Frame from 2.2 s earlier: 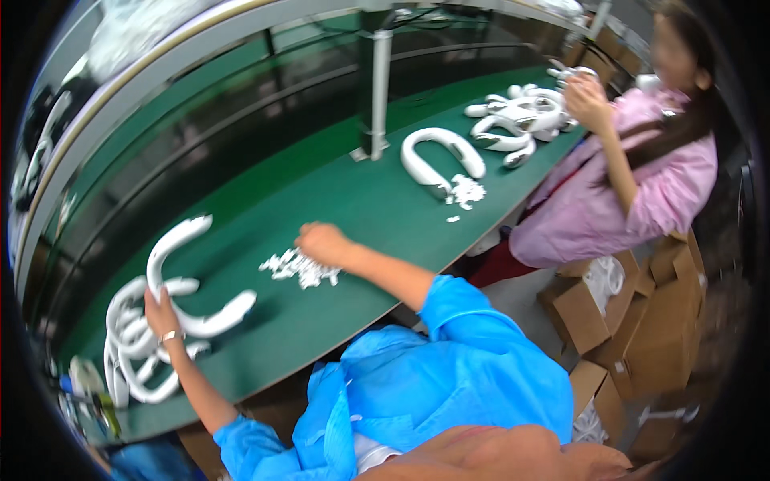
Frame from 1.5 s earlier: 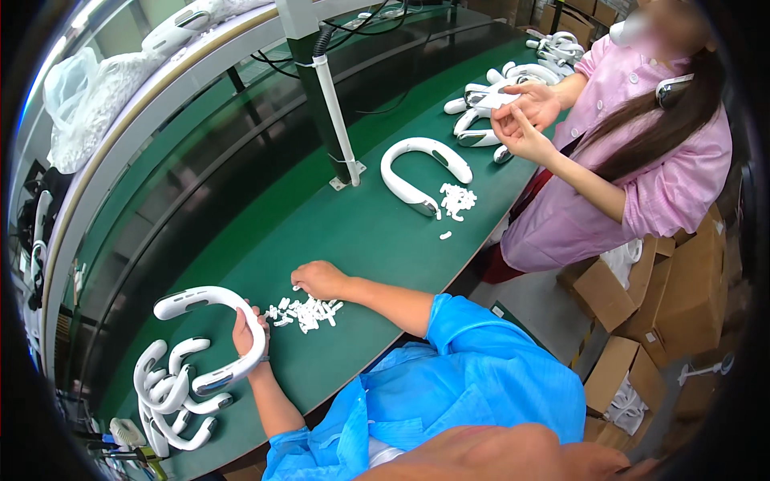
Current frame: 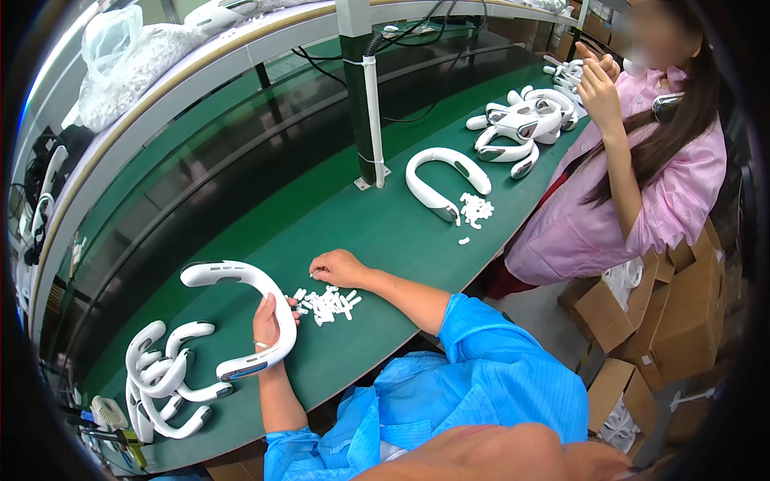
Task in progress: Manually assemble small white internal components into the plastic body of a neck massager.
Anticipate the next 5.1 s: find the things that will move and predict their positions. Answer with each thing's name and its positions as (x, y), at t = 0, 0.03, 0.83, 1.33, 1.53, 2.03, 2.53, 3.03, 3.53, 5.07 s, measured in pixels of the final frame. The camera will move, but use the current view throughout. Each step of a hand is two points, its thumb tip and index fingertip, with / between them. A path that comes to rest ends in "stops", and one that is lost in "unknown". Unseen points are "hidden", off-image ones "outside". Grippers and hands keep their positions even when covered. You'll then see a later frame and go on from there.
white U-shaped neck massager: (284, 307) (284, 307) (282, 301) (277, 291) (268, 295) (272, 299) (301, 311) (314, 285) (333, 307) (349, 315)
small white plastic insert: (313, 274) (313, 274) (312, 274) (317, 270) (316, 272) (315, 260) (319, 290) hidden hidden hidden
left hand: (268, 297)/(279, 298) (268, 297)/(280, 298) (270, 298)/(282, 297) (273, 295)/(288, 284) (263, 300)/(282, 287) (262, 294)/(273, 289) (291, 297)/(291, 290) (308, 288)/(315, 278) (324, 298)/(320, 279) (347, 305)/(343, 291)
right hand: (317, 279)/(315, 276) (317, 279)/(315, 275) (316, 277)/(314, 274) (323, 271)/(319, 268) (324, 271)/(319, 270) (321, 263)/(316, 264) (325, 288)/(313, 285) (328, 303)/(326, 298) (335, 293)/(329, 286) (363, 305)/(350, 298)

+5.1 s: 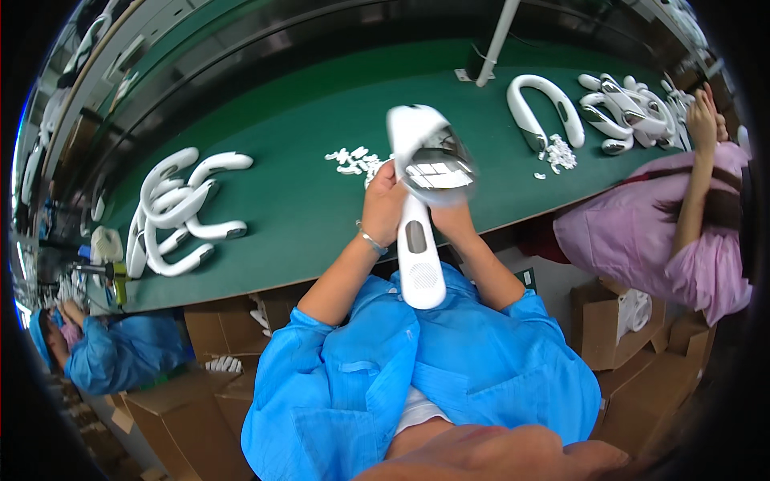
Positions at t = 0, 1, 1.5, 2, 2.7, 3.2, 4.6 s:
white U-shaped neck massager: (411, 190) (456, 141) (463, 152) (456, 164) (457, 171) (455, 182) (467, 198)
small white plastic insert: hidden (517, 169) (474, 158) (465, 163) (470, 174) (474, 182) hidden
left hand: (415, 178)/(416, 163) (465, 164)/(463, 162) (468, 163)/(468, 154) (466, 173)/(464, 153) (467, 175)/(468, 160) (448, 166)/(462, 164) (465, 202)/(469, 175)
right hand: (430, 187)/(418, 175) (515, 171)/(513, 166) (482, 165)/(480, 156) (474, 173)/(476, 167) (471, 190)/(472, 178) (472, 191)/(476, 179) (475, 201)/(480, 166)

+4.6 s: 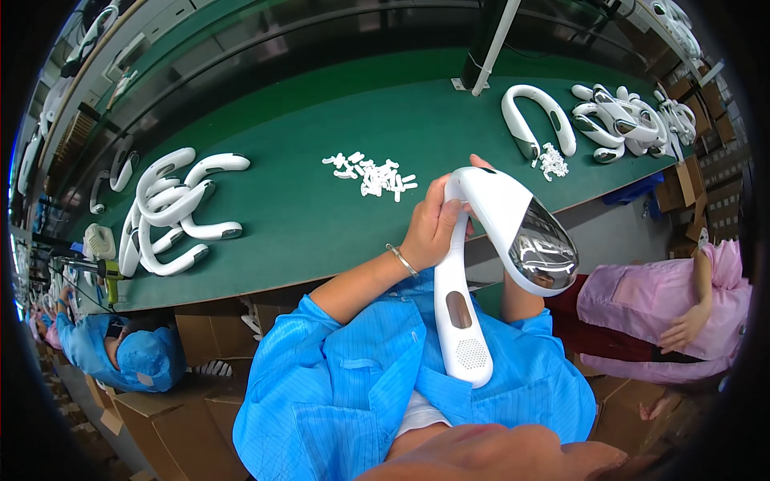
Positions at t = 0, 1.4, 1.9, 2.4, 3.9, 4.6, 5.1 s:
white U-shaped neck massager: (460, 198) (574, 130) (624, 119) (604, 105) stops
white U-shaped neck massager: (520, 90) (520, 90) (520, 91) (492, 94) (490, 145) (493, 152) (489, 156)
left hand: (457, 202)/(460, 177) (498, 122)/(490, 118) (511, 107)/(500, 90) (489, 112)/(486, 106) (498, 157)/(496, 137) (498, 147)/(501, 146) (505, 137)/(501, 133)
right hand: (467, 203)/(471, 169) (550, 176)/(537, 164) (606, 132)/(611, 139) (582, 156)/(585, 149) (502, 153)/(500, 149) (516, 153)/(509, 142) (509, 170)/(488, 165)

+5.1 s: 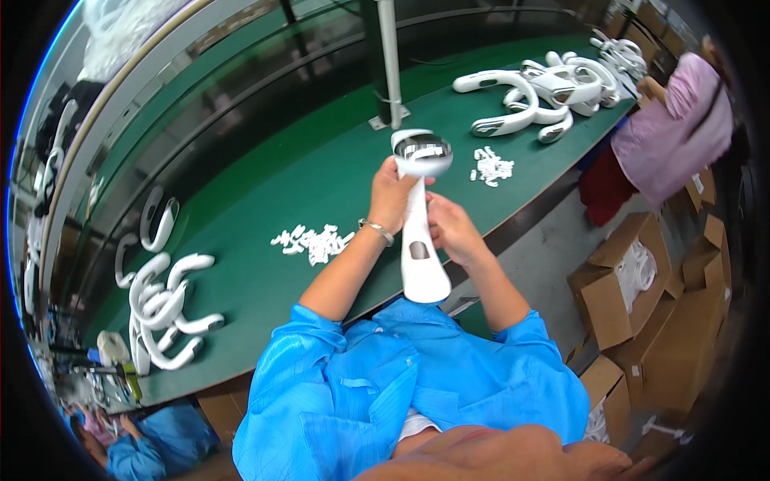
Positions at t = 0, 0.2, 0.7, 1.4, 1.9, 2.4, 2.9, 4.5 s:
white U-shaped neck massager: (414, 192) (431, 167) (471, 137) (542, 83) (517, 77) stops
white U-shaped neck massager: (152, 244) (152, 244) (152, 244) (152, 244) (152, 244) (190, 214) (192, 158) (191, 244)
left hand: (422, 169)/(419, 165) (441, 143)/(436, 139) (478, 107)/(485, 111) (370, 152)/(369, 144) (277, 204)/(273, 195) (183, 210)/(185, 218) (263, 162)/(271, 163) (366, 197)/(364, 178)
right hand: (435, 201)/(417, 201) (443, 199)/(429, 195) (476, 170)/(462, 166) (540, 91)/(541, 102) (545, 102)/(561, 97) (484, 156)/(480, 147) (489, 157)/(491, 153) (374, 192)/(366, 186)

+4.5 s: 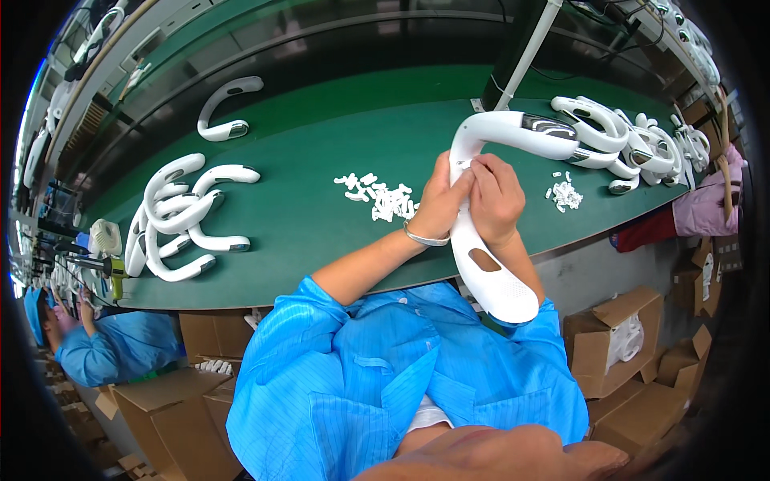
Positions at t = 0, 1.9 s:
white U-shaped neck massager: (461, 168) (492, 196)
left hand: (469, 175)/(470, 155) (487, 198)/(488, 174)
right hand: (480, 174)/(478, 166) (493, 206)/(496, 198)

